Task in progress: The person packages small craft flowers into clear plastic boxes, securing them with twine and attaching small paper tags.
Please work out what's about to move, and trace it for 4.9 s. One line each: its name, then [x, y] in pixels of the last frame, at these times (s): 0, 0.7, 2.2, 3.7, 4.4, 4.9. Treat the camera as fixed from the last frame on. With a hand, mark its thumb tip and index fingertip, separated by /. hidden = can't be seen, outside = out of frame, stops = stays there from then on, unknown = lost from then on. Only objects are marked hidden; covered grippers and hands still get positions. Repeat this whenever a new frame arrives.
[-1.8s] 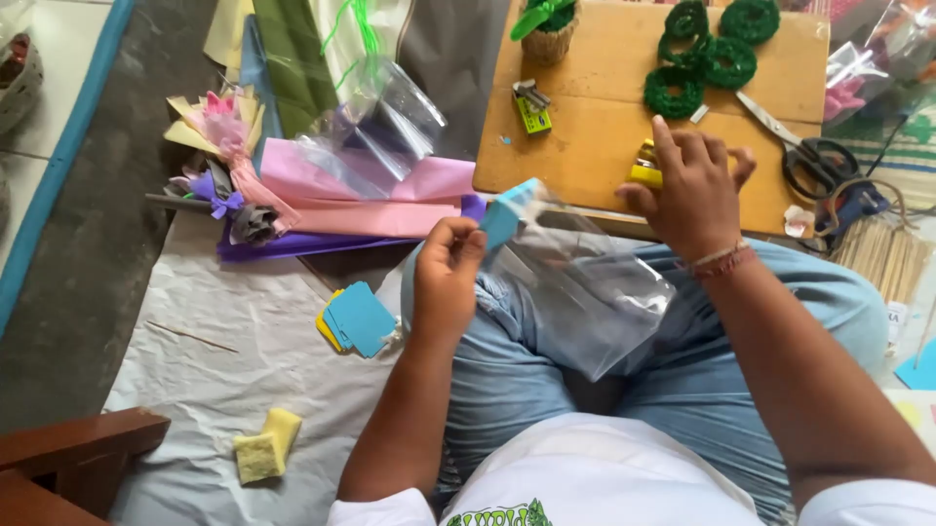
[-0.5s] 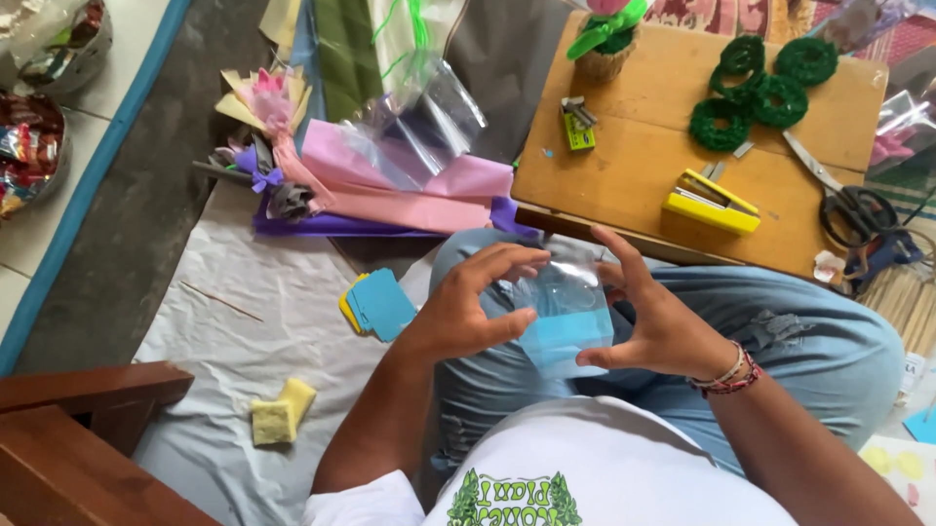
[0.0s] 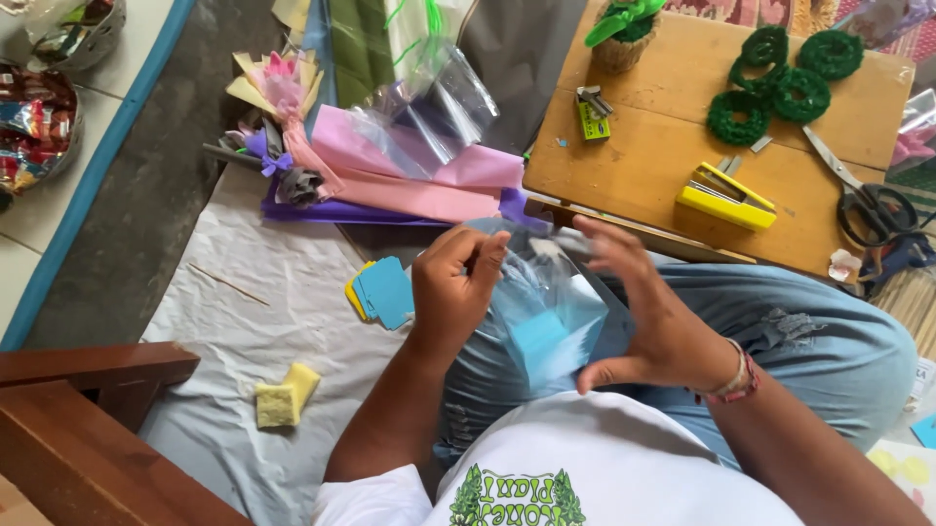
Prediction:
clear plastic bag with blue card base: [544, 307] [521, 255] [496, 258] [526, 235] [527, 235] [525, 254]
pink craft flower in twine pot: [622, 26] [622, 26] [622, 26] outside [614, 152] [580, 202]
left hand: [505, 233]/[501, 269] [496, 228]/[487, 233] [524, 297]/[489, 299] [566, 276]/[510, 201] [574, 265]/[515, 214] [576, 261]/[514, 209]
right hand: [573, 396]/[584, 235] [541, 263]/[509, 225] [567, 337]/[560, 325] [602, 54]/outside [622, 198]/[556, 156] [545, 263]/[551, 155]

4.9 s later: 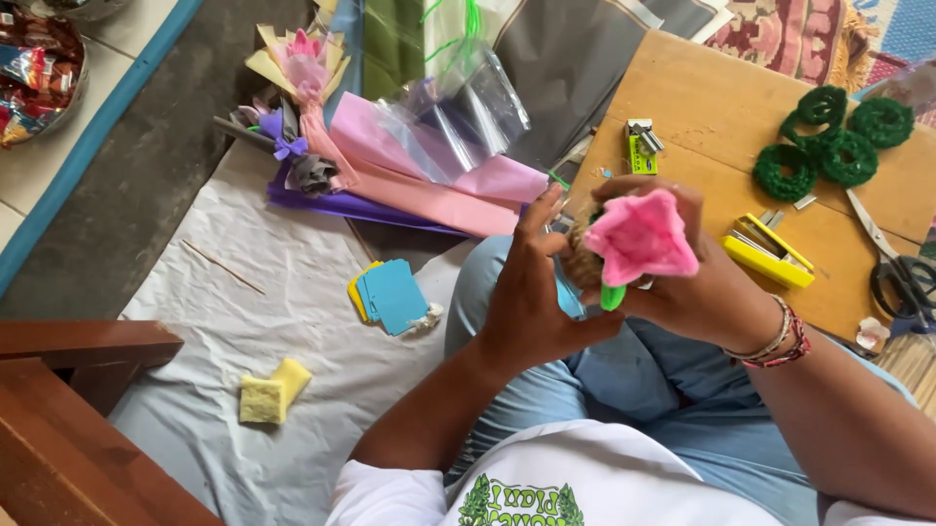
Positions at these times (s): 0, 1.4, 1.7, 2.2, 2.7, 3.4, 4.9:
clear plastic bag with blue card base: [570, 292] [588, 298] [593, 304] [596, 311] [590, 275] [554, 276] [565, 286]
pink craft flower in twine pot: [629, 245] [606, 252] [594, 265] [588, 276] [576, 268] [546, 278] [554, 295]
left hand: [620, 306]/[569, 247] [637, 322]/[580, 253] [639, 313]/[584, 248] [640, 310]/[594, 250] [619, 315]/[590, 215] [549, 278]/[492, 202] [547, 284]/[572, 263]
right hand: [590, 304]/[615, 198] [625, 286]/[601, 220] [605, 283]/[585, 242] [609, 284]/[587, 254] [686, 289]/[630, 219] [597, 303]/[595, 290] [582, 299]/[595, 286]

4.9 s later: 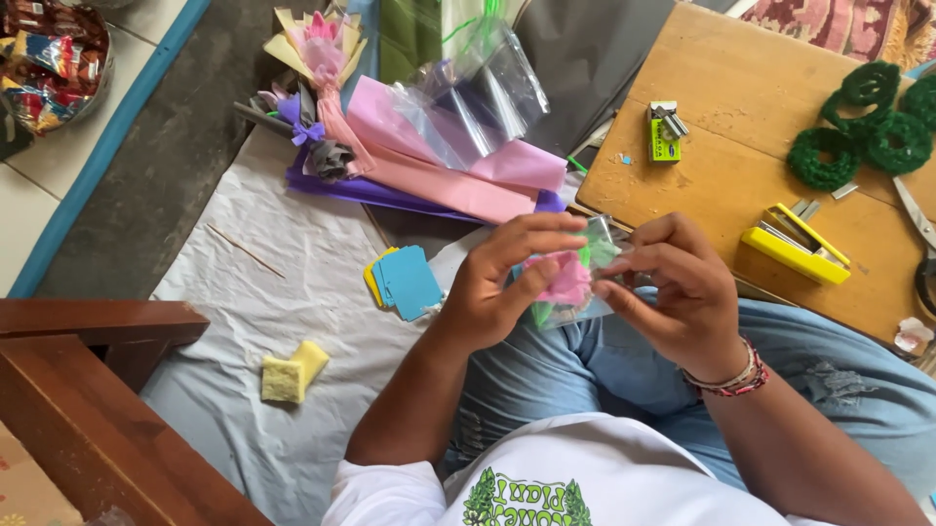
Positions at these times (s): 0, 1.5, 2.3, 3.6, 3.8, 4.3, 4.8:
clear plastic bag with blue card base: [578, 270] [691, 288] [723, 289] [673, 271] [690, 269] [722, 285] [782, 317]
pink craft flower in twine pot: [563, 278] [674, 295] [708, 299] [657, 277] [671, 277] [715, 302] [782, 333]
yellow stapler: [797, 245] [797, 245] [797, 245] [765, 240] [797, 260] [833, 293] [898, 345]
left hand: [559, 268]/[584, 247] [676, 256]/[666, 258] [722, 269]/[723, 255] [676, 246]/[669, 252] [690, 260]/[689, 256] [726, 288]/[728, 286] [790, 324]/[779, 327]
right hand: [596, 285]/[609, 271] [737, 265]/[780, 246] [775, 276]/[822, 270] [713, 246]/[748, 207] [747, 281]/[752, 225] [748, 323]/[743, 277] [790, 327]/[806, 315]

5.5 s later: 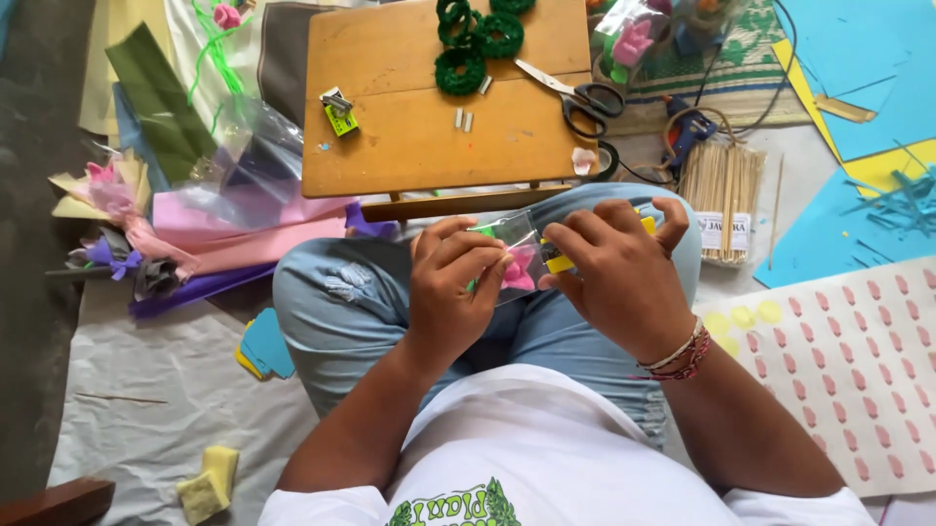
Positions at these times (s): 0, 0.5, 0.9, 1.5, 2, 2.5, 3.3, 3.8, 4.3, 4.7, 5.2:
clear plastic bag with blue card base: [512, 251] [513, 296] [499, 258] [479, 230] [464, 227] [463, 229] [485, 243] [490, 254] [486, 252] [492, 242] [481, 229]
pink craft flower in twine pot: [513, 266] [516, 313] [501, 278] [483, 254] [467, 250] [467, 255] [484, 257] [492, 256] [484, 256] [481, 249] [482, 236]
yellow stapler: [600, 245] [615, 301] [596, 258] [564, 222] [542, 204] [542, 204] [522, 213] [546, 204] [539, 210] [547, 198] [538, 204]
left hand: [516, 254]/[508, 262] [518, 295]/[515, 303] [507, 262]/[502, 268] [482, 235]/[480, 235] [468, 226]/[466, 229] [466, 229]/[469, 232] [483, 231]/[480, 227] [487, 262]/[480, 219] [484, 241]/[478, 234] [483, 233]/[477, 237] [488, 228]/[481, 230]
right hand: [541, 270]/[550, 232] [555, 323]/[556, 269] [544, 285]/[543, 232] [539, 255]/[519, 207] [509, 218]/[496, 205] [507, 223]/[499, 212] [510, 254]/[496, 192] [535, 233]/[523, 182] [527, 238]/[510, 191] [517, 228]/[528, 157] [530, 255]/[487, 187]

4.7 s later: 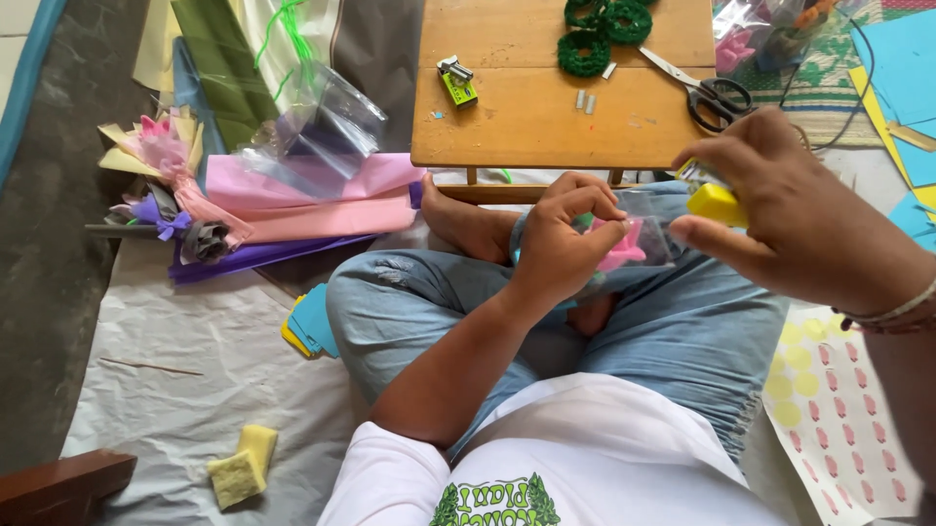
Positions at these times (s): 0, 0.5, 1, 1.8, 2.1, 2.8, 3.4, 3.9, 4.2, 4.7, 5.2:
clear plastic bag with blue card base: [632, 240] [609, 227] [610, 229] [589, 231] [585, 242] [568, 280] [540, 280] [534, 229] [505, 187] [419, 36] outside
pink craft flower in twine pot: [617, 245] [610, 234] [607, 243] [588, 237] [581, 250] [565, 283] [541, 287] [537, 237] [502, 193] [429, 49] outside
yellow stapler: [714, 199] [679, 206] [667, 207] [671, 188] [652, 201] [628, 224] [639, 199] [616, 166] [622, 155] stops
left hand: [621, 229]/[616, 233] [616, 224]/[609, 226] [614, 225]/[606, 231] [632, 242]/[618, 201] [628, 247]/[614, 206] [615, 258]/[617, 242] [579, 293]/[565, 235] [589, 252]/[539, 166] [533, 155]/[473, 86] [443, 6]/outside outside
right hand: [675, 227]/[688, 153] [653, 257]/[622, 181] [642, 236]/[631, 210] [620, 211]/[631, 204] [610, 212]/[608, 214] [617, 240]/[608, 229] [637, 197]/[635, 145] [604, 172]/[623, 110] [616, 157]/[618, 103] [612, 151]/[616, 109] [616, 173]/[620, 134]

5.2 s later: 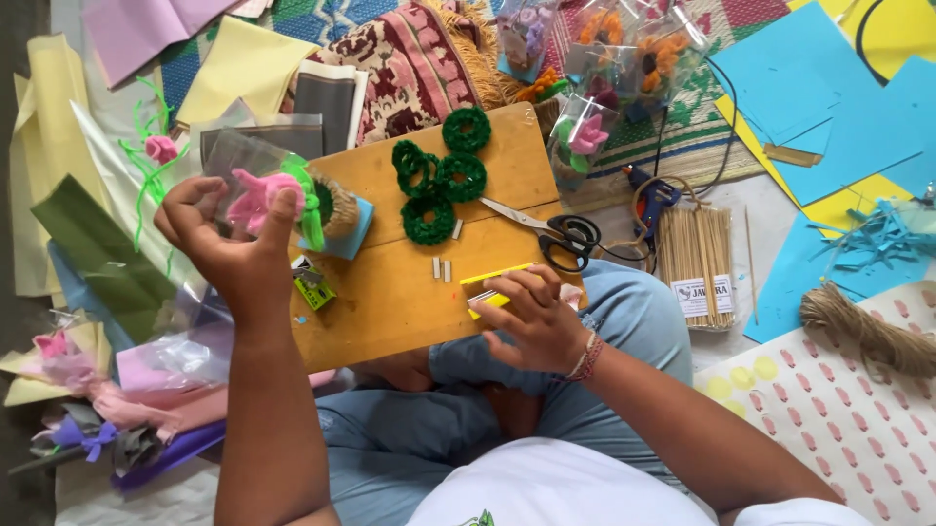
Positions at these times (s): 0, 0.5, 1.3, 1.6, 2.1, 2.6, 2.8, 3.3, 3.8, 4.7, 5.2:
clear plastic bag with blue card base: [285, 197] [286, 185] [296, 191] [296, 191] [271, 222] [294, 216] [284, 212] [299, 202] stops
pink craft flower in twine pot: [290, 205] [297, 193] [303, 195] [303, 195] [274, 236] [295, 221] [288, 218] [303, 209] stops
bundle of jute twine: [870, 326] [870, 326] [806, 274] [729, 328] [588, 375] [473, 376] [408, 340] [422, 307] stops
white sheet of pink and yellow stickers: [834, 409] [834, 409] [834, 409] [834, 409] [834, 409] [834, 409] [834, 409] [834, 409] [849, 400] [751, 378] [662, 340]
left hand: [288, 192]/[215, 182] [321, 202]/[198, 167] [344, 309]/[265, 285] [340, 273]/[231, 253] [319, 256]/[170, 253] [338, 265]/[196, 209] [357, 247]/[208, 224] [346, 274]/[233, 263] [319, 309]/[249, 308] [465, 380]/[466, 389] [608, 344]/[632, 337]
right hand: [487, 330]/[474, 305] [786, 272]/[835, 243] [785, 287]/[780, 282] [727, 290]/[693, 239] [598, 300]/[566, 268] [454, 304]/[449, 247] [385, 292]/[381, 224] [530, 308]/[526, 254] [766, 376]/[782, 381] [766, 372]/[787, 340] [574, 430]/[615, 352]

